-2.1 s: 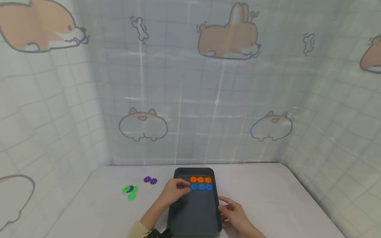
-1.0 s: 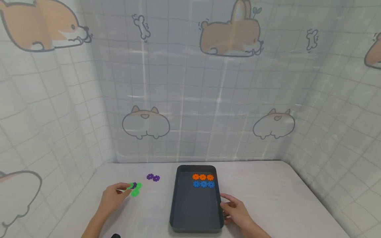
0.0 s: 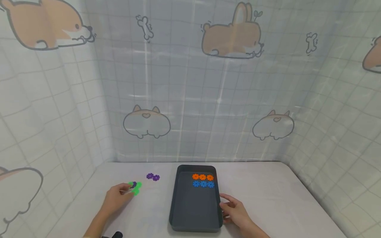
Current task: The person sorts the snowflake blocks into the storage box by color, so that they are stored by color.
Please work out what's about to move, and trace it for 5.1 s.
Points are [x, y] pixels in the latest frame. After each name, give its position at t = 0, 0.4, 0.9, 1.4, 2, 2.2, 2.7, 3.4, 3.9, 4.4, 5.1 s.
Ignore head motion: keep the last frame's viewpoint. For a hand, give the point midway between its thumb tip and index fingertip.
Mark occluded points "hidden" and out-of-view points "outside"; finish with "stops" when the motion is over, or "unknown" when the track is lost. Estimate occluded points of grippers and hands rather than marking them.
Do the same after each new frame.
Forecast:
green snowflake block: [136, 192] [136, 190] [136, 190] [143, 188] [174, 179] [182, 178] [199, 179] [209, 185] [209, 189] stops
left hand: [125, 192] [129, 193] [129, 194] [136, 189] [167, 179] [176, 177] [193, 178] [204, 185] [205, 190] stops

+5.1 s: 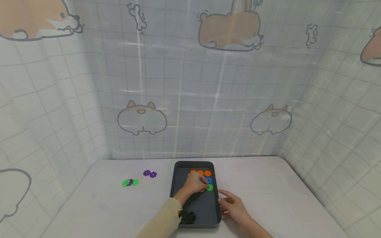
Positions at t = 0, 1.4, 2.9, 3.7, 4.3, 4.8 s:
left hand: [204, 188] [189, 179] [120, 183] stops

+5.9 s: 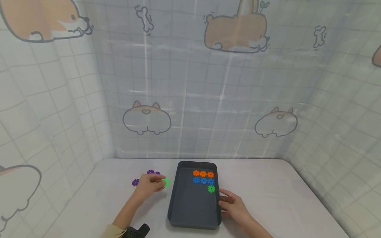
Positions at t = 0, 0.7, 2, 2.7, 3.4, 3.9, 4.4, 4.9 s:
green snowflake block: [166, 182] [192, 182] [205, 185] [204, 188] stops
left hand: [159, 183] [186, 181] [199, 185] [198, 188] [198, 189] [198, 190] [198, 188] [188, 174]

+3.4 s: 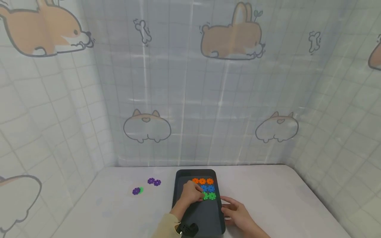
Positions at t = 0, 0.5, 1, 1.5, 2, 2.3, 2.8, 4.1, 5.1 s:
left hand: [199, 197] [199, 198] [199, 195] [188, 180] [145, 177] [128, 183] [125, 189] [127, 191] [135, 188]

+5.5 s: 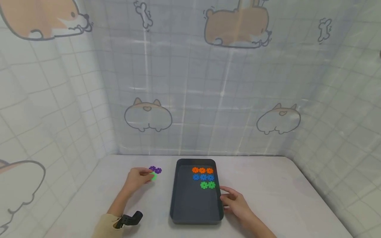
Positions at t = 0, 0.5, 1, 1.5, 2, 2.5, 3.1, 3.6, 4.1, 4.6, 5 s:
green snowflake block: [154, 177] [168, 178] [185, 177] [195, 179] [197, 180] [197, 184] stops
left hand: [147, 176] [163, 176] [179, 176] [189, 178] [192, 179] [191, 184] [190, 184] [190, 184] [190, 185] [190, 184] [186, 172]

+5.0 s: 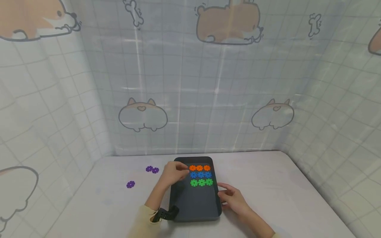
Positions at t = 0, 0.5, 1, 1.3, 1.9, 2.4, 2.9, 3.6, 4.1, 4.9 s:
purple snowflake block: [130, 184] [130, 184] [130, 184] [131, 184] [130, 183] [143, 180] [166, 176] [190, 178] [204, 184] [212, 185]
left hand: [182, 171] [145, 167] [126, 179] [123, 184] [125, 186] [136, 180] [159, 176] [184, 177] [200, 182] [206, 185]

